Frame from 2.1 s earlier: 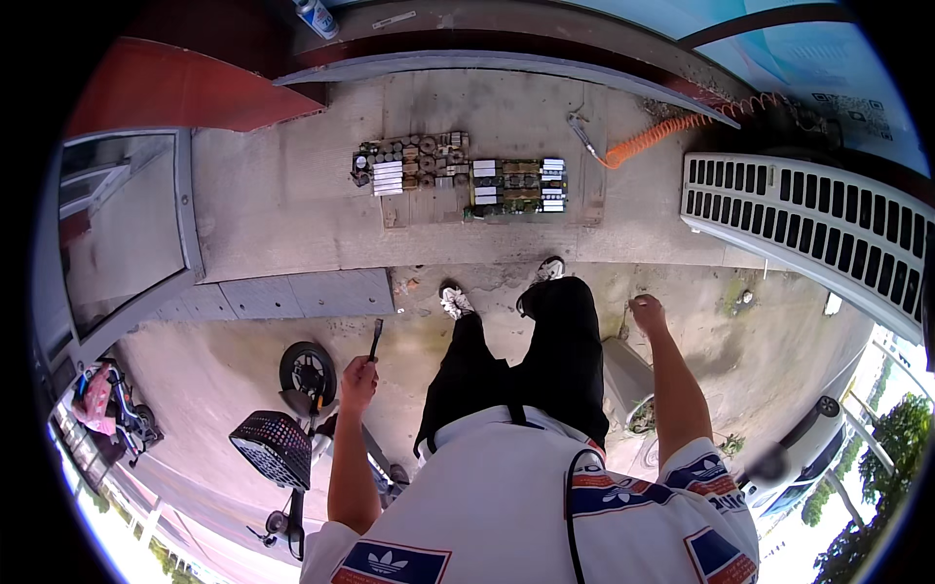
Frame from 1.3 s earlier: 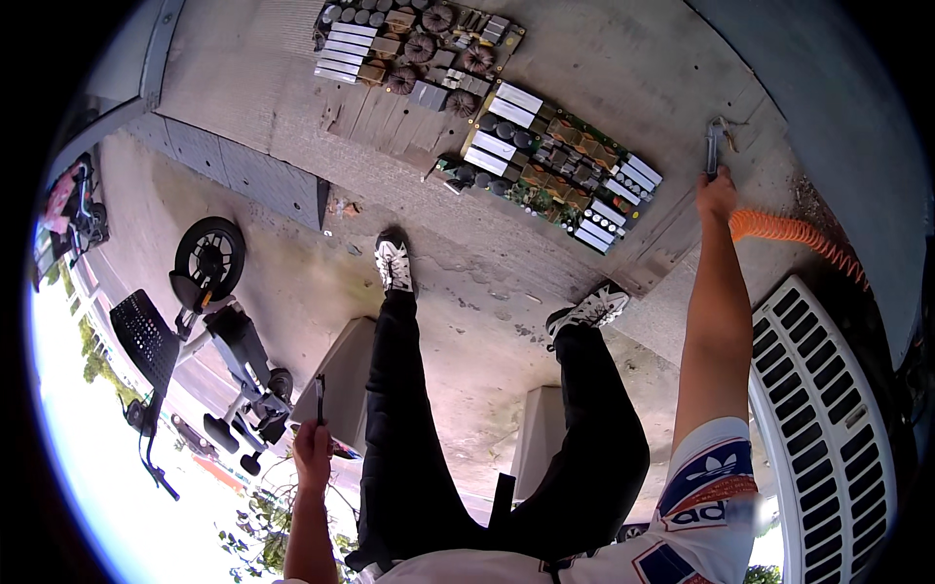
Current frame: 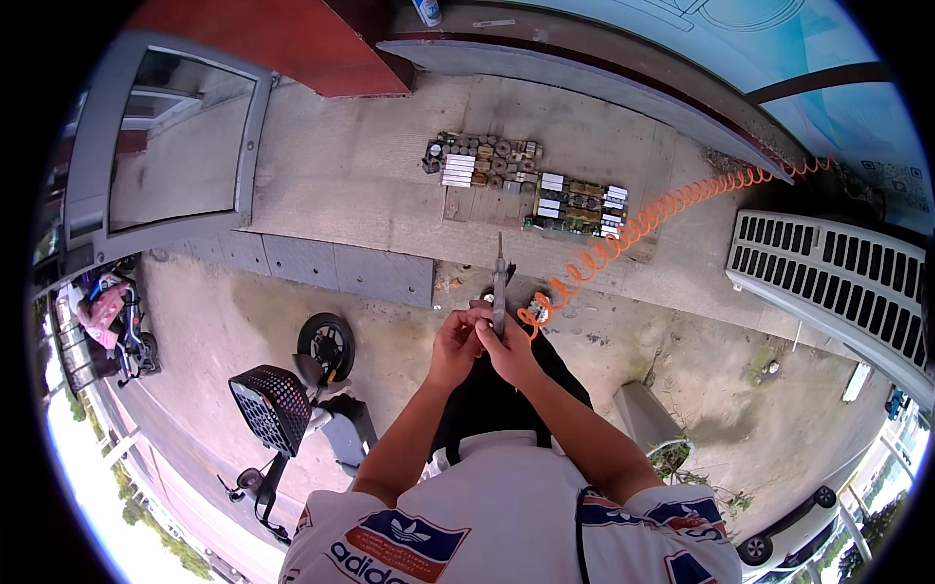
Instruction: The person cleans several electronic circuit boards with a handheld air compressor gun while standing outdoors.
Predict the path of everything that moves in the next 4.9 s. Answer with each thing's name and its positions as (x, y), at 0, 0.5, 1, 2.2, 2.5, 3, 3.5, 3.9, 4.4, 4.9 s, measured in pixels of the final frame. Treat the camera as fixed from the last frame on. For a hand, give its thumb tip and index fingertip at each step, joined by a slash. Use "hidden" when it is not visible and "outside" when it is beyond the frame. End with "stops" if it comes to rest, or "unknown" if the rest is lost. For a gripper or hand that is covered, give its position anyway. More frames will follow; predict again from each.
metal air blow gun with orange coiled hose: (500, 292) (504, 271) (342, 178) (381, 149) (384, 147) (381, 144) (383, 136) (386, 137) (393, 144) (396, 140)
small black cleaning brush: (497, 285) (511, 269) (470, 200) (480, 186) (445, 159) (439, 161) (458, 153) (472, 152) (461, 160) (476, 151)
left hand: (481, 329)/(480, 321) (502, 296)/(485, 287) (386, 212)/(392, 205) (421, 207)/(419, 215) (421, 204)/(420, 209) (418, 202)/(419, 205) (423, 202)/(418, 212) (424, 203)/(420, 211) (427, 207)/(429, 205) (429, 205)/(427, 206)
right hand: (480, 324)/(471, 316) (473, 301)/(482, 277) (454, 211)/(454, 207) (483, 173)/(486, 180) (446, 162)/(450, 167) (445, 164)/(448, 168) (461, 156)/(464, 158) (475, 152)/(478, 155) (469, 166)/(474, 168) (480, 156)/(483, 160)

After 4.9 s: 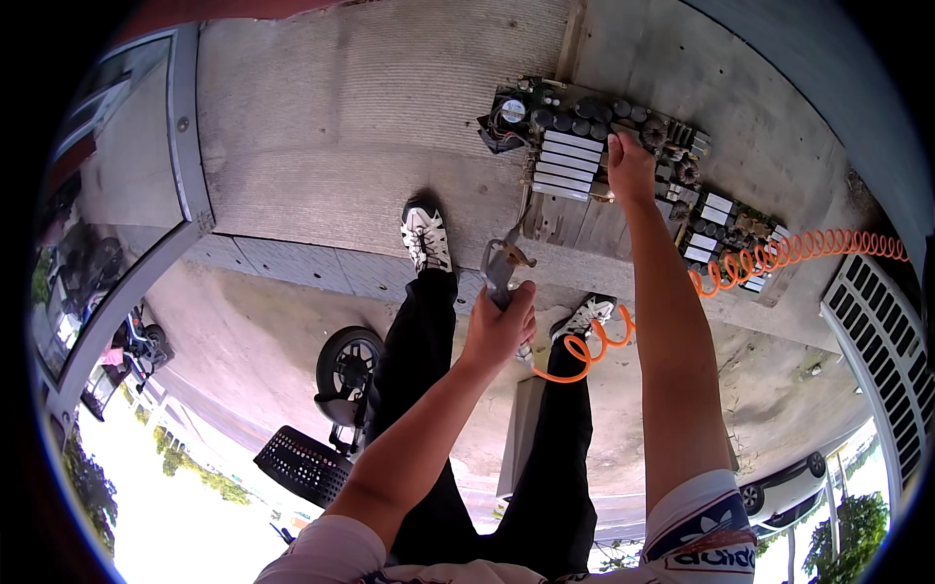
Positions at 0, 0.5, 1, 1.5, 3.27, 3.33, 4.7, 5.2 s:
small black cleaning brush: (599, 123) (605, 145) (634, 124) (647, 139) (584, 151) (582, 148) (559, 170) (597, 149)
left hand: (531, 285)/(524, 277) (535, 288)/(533, 267) (540, 285)/(533, 279) (541, 285)/(541, 283) (540, 288)/(536, 289) (541, 287)/(538, 298) (537, 293)/(534, 275) (538, 291)/(534, 301)
right hand: (607, 135)/(612, 142) (611, 151)/(615, 156) (637, 131)/(641, 140) (642, 150)/(638, 161) (583, 164)/(584, 173) (575, 167)/(577, 174) (572, 185)/(577, 186) (604, 164)/(612, 170)

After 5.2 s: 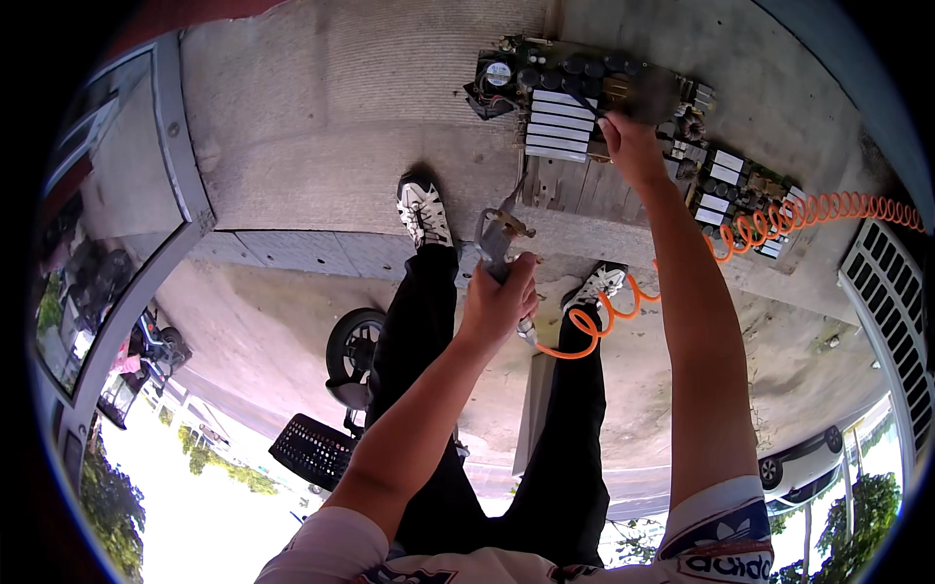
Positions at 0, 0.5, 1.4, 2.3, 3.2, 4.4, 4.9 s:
metal air blow gun with orange coiled hose: (495, 244) (495, 246) (501, 249) (516, 245) (476, 333) (505, 191) (552, 214)
small black cleaning brush: (590, 107) (569, 157) (628, 166) (681, 191) (683, 447) (637, 482) (641, 479)
left hand: (532, 258)/(528, 270) (532, 263)/(526, 239) (536, 260)/(532, 278) (551, 258)/(544, 269) (524, 316)/(515, 337) (536, 233)/(512, 214) (564, 238)/(546, 233)
right hand: (599, 122)/(609, 128) (583, 174)/(591, 178) (622, 181)/(620, 191) (667, 214)/(660, 219) (678, 456)/(677, 455) (630, 491)/(627, 490) (634, 488)/(631, 488)

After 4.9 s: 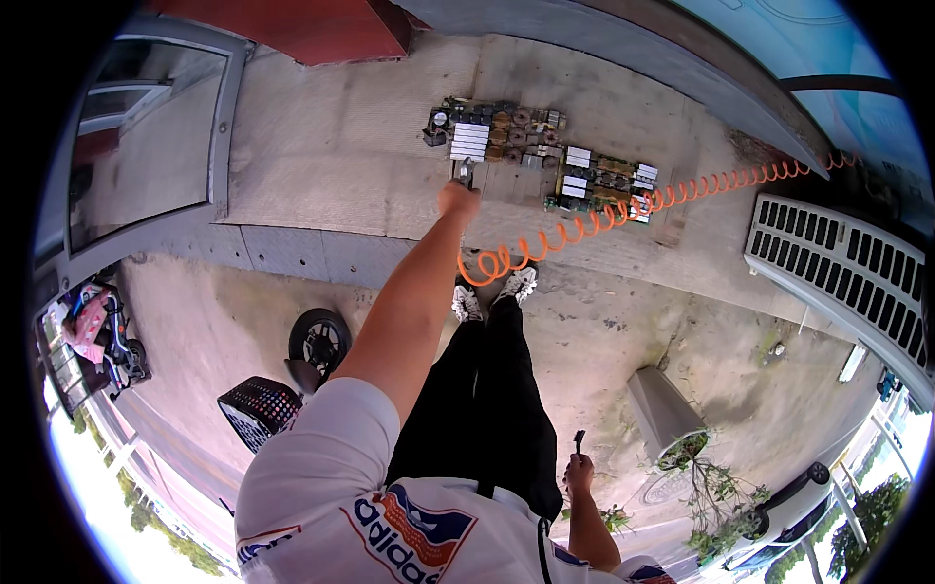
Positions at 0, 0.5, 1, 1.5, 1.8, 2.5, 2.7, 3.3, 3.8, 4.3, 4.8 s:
metal air blow gun with orange coiled hose: (465, 174) (502, 173) (540, 144) (579, 206) (605, 203) (457, 182) (396, 203) (328, 270) (252, 278) (194, 279) (160, 321)
small black cleaning brush: (579, 445) (580, 447) (578, 446) (577, 442) (580, 430) (596, 398) (600, 406) (611, 398) (618, 404) (621, 399) (618, 411)
left hand: (471, 185)/(463, 188) (507, 183)/(497, 185) (550, 159)/(536, 156) (583, 222)/(573, 220) (615, 219)/(604, 219) (479, 178)/(482, 177) (423, 194)/(425, 209) (347, 288)/(331, 292) (281, 293)/(270, 305) (231, 280)/(226, 299) (195, 318)/(196, 329)
right hand: (573, 455)/(570, 458) (575, 456)/(571, 460) (573, 456)/(570, 459) (571, 450)/(567, 453) (573, 441)/(569, 443) (588, 411)/(585, 416) (592, 418)/(590, 421) (602, 407)/(601, 408) (607, 411)/(608, 410) (611, 410)/(611, 410) (607, 424)/(607, 421)

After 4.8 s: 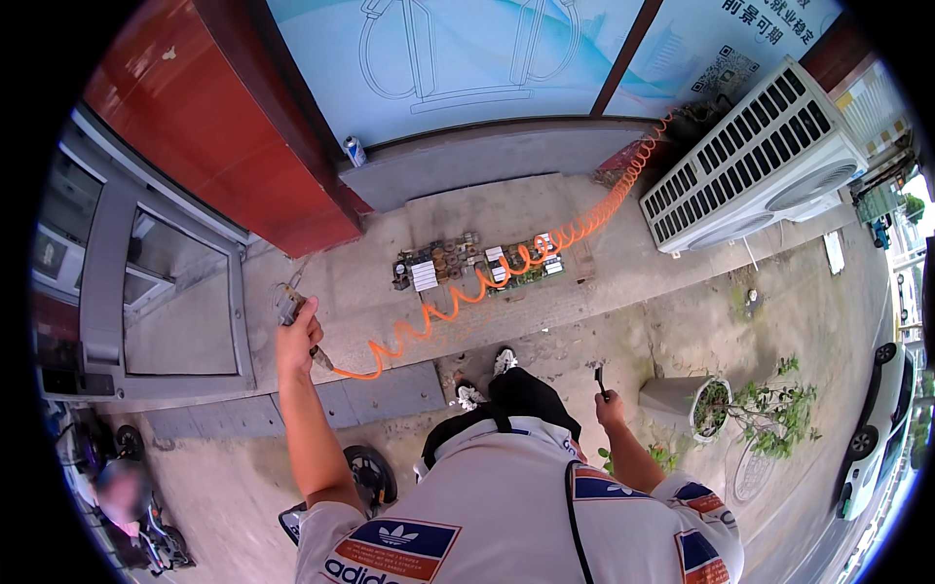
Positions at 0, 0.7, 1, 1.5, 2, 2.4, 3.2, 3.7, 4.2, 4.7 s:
metal air blow gun with orange coiled hose: (291, 307) (388, 294) (419, 303) (425, 290) (419, 317) (396, 311) (397, 337) (384, 329) stops
small black cleaning brush: (600, 383) (598, 386) (596, 383) (602, 384) (624, 383) (596, 321) (418, 306) (416, 314) (420, 304) (432, 303)
left hand: (314, 300)/(310, 312) (413, 296)/(402, 303) (434, 306)/(424, 308) (447, 290)/(439, 303) (434, 309)/(434, 319) (409, 305)/(412, 312) (408, 331)/(406, 340) (394, 323)/(395, 330) (396, 321)/(394, 330) (397, 316)/(396, 324)
right hand: (598, 395)/(600, 398) (594, 396)/(597, 398) (592, 394)/(596, 396) (599, 396)/(603, 398) (622, 392)/(623, 397) (599, 332)/(600, 338) (420, 315)/(421, 320) (418, 321)/(421, 325) (420, 312)/(420, 319) (431, 313)/(431, 320)

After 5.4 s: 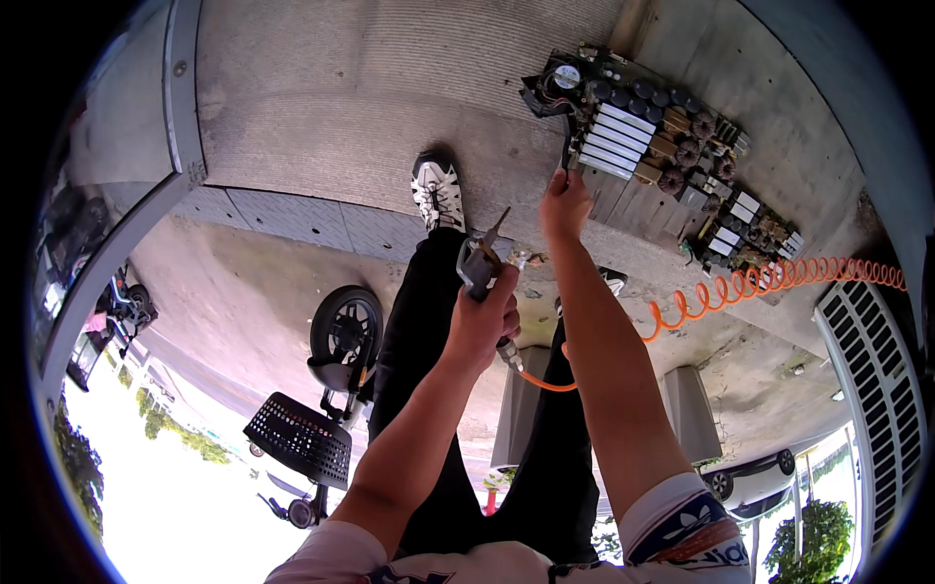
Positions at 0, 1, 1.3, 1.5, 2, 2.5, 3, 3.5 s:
small black cleaning brush: (565, 149) (582, 139) (574, 154) (574, 136) (570, 163) (573, 160) (567, 156) (571, 163)
left hand: (516, 271)/(505, 288) (521, 271)/(513, 283) (524, 270)/(516, 281) (524, 272)/(517, 282) (524, 265)/(518, 278) (529, 269)/(525, 277) (531, 271)/(525, 281) (530, 276)/(525, 286)
right hand: (559, 168)/(560, 179) (586, 156)/(591, 170) (580, 175)/(586, 189) (576, 157)/(580, 172) (575, 182)/(577, 195) (577, 181)/(579, 195) (572, 183)/(578, 198) (580, 184)/(583, 196)

